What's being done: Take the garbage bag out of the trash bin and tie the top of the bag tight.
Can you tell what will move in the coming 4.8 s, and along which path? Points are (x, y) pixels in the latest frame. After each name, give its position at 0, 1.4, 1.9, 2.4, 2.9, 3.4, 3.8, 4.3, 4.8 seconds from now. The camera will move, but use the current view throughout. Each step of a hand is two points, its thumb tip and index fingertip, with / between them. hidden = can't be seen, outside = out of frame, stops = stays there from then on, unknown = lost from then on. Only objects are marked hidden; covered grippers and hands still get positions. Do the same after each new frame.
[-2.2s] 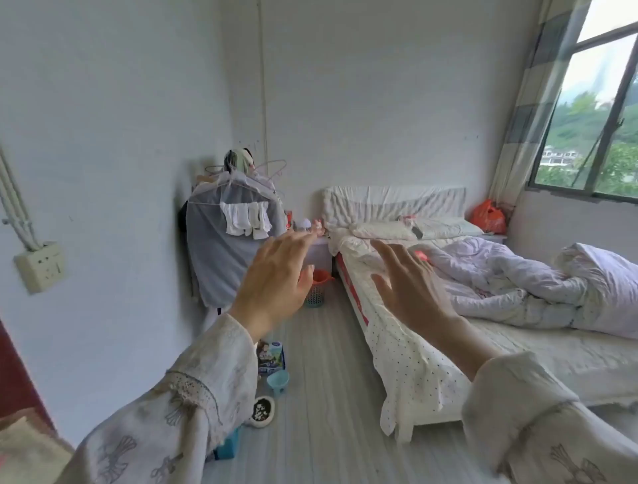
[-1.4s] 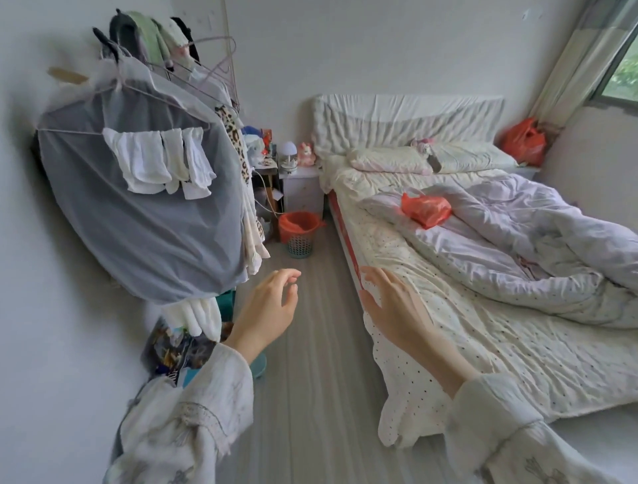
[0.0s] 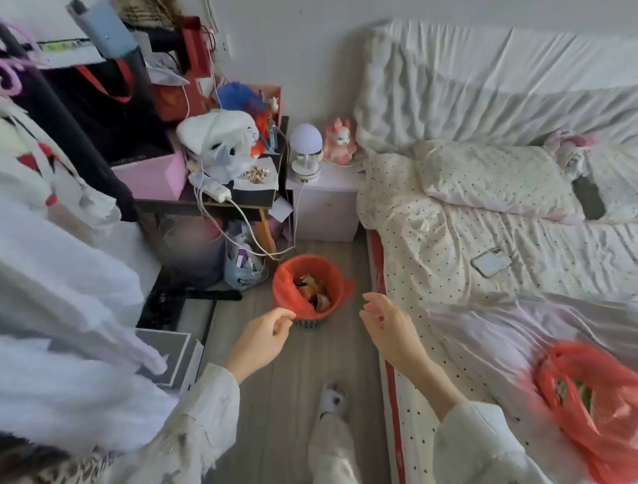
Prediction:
red plastic garbage bag: (311, 286) (309, 280) (308, 274) (305, 271) (305, 260) (306, 243) (320, 237) (323, 238) (320, 222)
left hand: (287, 321)/(296, 316) (285, 302)/(281, 307) (275, 288)/(273, 295) (281, 283)/(283, 284) (289, 262)/(291, 263) (293, 232)/(297, 232) (313, 216)/(319, 217) (314, 208)/(317, 211) (302, 194)/(309, 197)
right hand: (363, 309)/(361, 294) (344, 287)/(343, 283) (334, 274)/(333, 277) (326, 268)/(326, 271) (330, 249)/(327, 257) (340, 226)/(336, 230) (341, 223)/(339, 234) (347, 224)/(344, 227) (349, 203)/(345, 214)

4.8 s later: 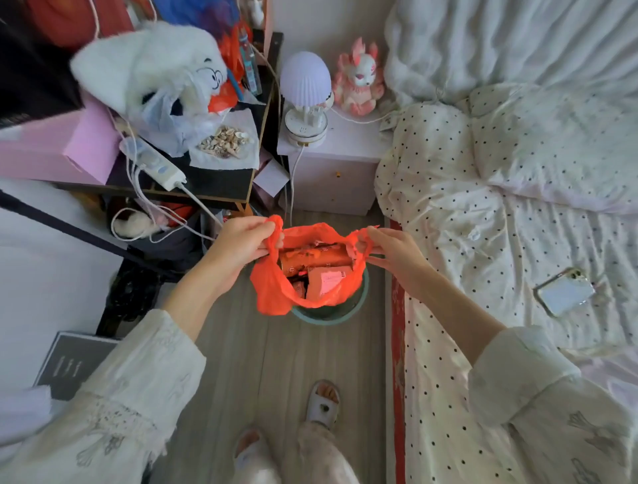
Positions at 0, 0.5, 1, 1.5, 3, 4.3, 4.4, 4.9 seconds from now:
red plastic garbage bag: (309, 269) (255, 404) (270, 458) (283, 431) (284, 420) (291, 419) (290, 421) (290, 428)
left hand: (277, 223)/(289, 229) (222, 344)/(239, 356) (248, 398)/(252, 404) (273, 378)/(266, 363) (242, 375)/(251, 388) (271, 374)/(282, 374) (275, 375)/(284, 379) (290, 385)/(288, 399)
right hand: (365, 232)/(355, 249) (325, 351)/(316, 369) (325, 399)/(322, 412) (315, 374)/(314, 372) (334, 374)/(323, 385) (323, 381)/(318, 387) (320, 383)/(316, 390) (306, 387)/(302, 384)

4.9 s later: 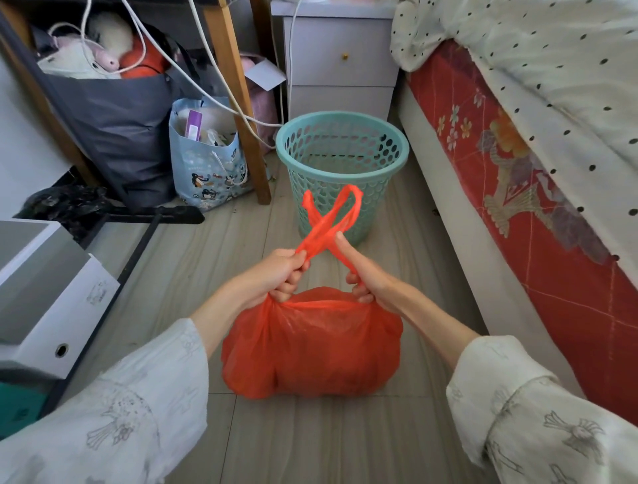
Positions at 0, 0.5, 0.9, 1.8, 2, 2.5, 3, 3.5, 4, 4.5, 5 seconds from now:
red plastic garbage bag: (311, 341) (306, 350) (309, 343) (304, 341) (305, 340) (306, 338) (306, 340) (306, 342) (311, 345) (361, 369) (314, 344)
left hand: (306, 249)/(304, 266) (297, 274)/(291, 281) (305, 266)/(313, 275) (282, 221)/(287, 220) (279, 214)/(294, 221) (213, 253)/(223, 259) (213, 232)/(230, 242) (285, 280)/(291, 282) (295, 250)/(305, 270) (335, 244)/(337, 268) (306, 243)/(314, 261)
right hand: (337, 233)/(328, 252) (343, 240)/(351, 267) (339, 246)/(337, 268) (334, 235)/(321, 250) (344, 223)/(324, 243) (434, 262)/(432, 280) (429, 254)/(425, 271) (397, 281)/(379, 285) (385, 267)/(382, 270) (417, 260)/(418, 261) (343, 290)/(347, 288)

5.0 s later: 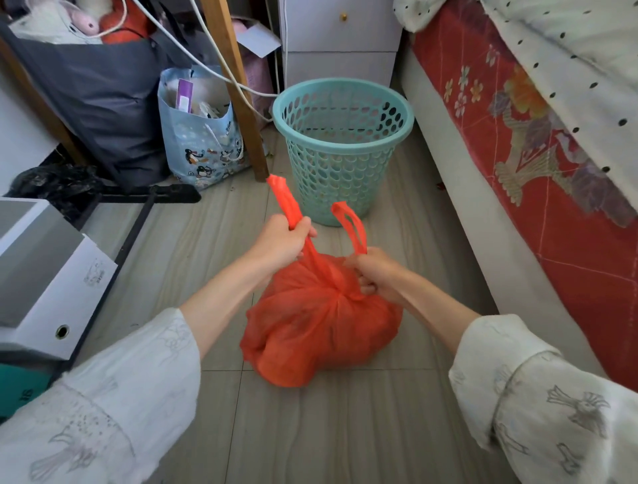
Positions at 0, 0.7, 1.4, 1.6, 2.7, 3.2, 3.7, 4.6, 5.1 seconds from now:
red plastic garbage bag: (319, 319) (313, 346) (320, 323) (322, 319) (303, 343) (326, 343) (309, 348) (353, 346) (359, 334)
left hand: (309, 216)/(318, 234) (307, 258)/(302, 243) (344, 265)/(320, 279) (326, 228)/(326, 283) (328, 274)/(331, 275) (332, 278)/(332, 281) (333, 286)/(331, 290) (335, 299)/(331, 285) (336, 285)/(324, 294)
right hand: (347, 265)/(352, 262) (315, 257)/(331, 292) (343, 253)/(340, 272) (351, 254)/(351, 277) (338, 285)/(341, 278) (342, 281)/(337, 274) (332, 276)/(340, 278) (338, 290)/(334, 277) (357, 260)/(367, 257)

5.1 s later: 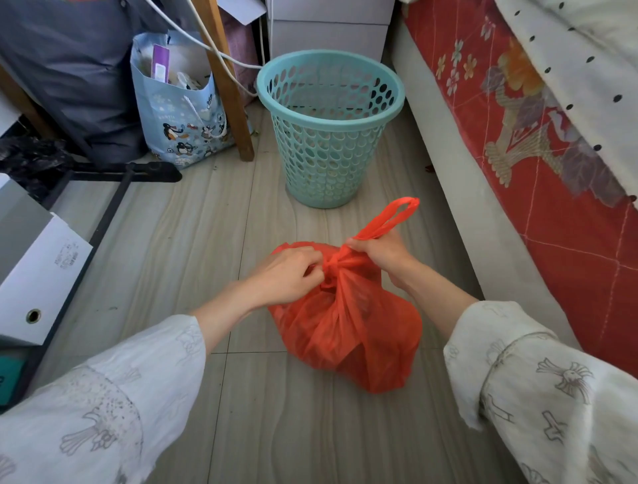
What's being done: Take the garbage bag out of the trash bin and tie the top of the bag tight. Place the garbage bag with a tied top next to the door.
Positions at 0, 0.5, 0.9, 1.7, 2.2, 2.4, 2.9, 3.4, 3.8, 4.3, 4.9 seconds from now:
red plastic garbage bag: (346, 315) (371, 317) (343, 331) hidden hidden hidden hidden hidden hidden hidden hidden
left hand: (322, 267)/(310, 275) (336, 282)/(329, 284) (312, 275)/(304, 286) unknown
right hand: (345, 241)/(354, 238) (376, 243)/(386, 242) (367, 257)/(378, 250) unknown

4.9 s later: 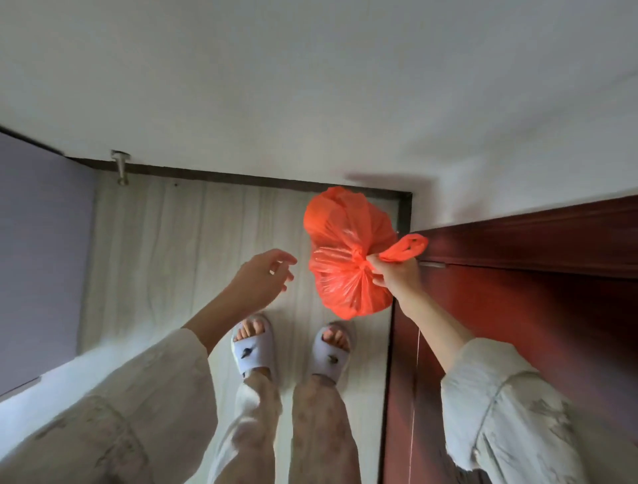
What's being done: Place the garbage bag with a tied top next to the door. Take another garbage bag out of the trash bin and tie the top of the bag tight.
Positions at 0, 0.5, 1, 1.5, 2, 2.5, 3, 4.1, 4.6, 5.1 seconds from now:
red plastic garbage bag: (351, 253) (357, 243) (362, 241) (362, 241) hidden hidden hidden hidden hidden hidden
left hand: (286, 261)/(298, 260) (290, 262)/(300, 263) (172, 364)/(198, 358) unknown
right hand: (366, 257)/(372, 258) (385, 243)/(383, 249) (323, 319)/(322, 316) unknown

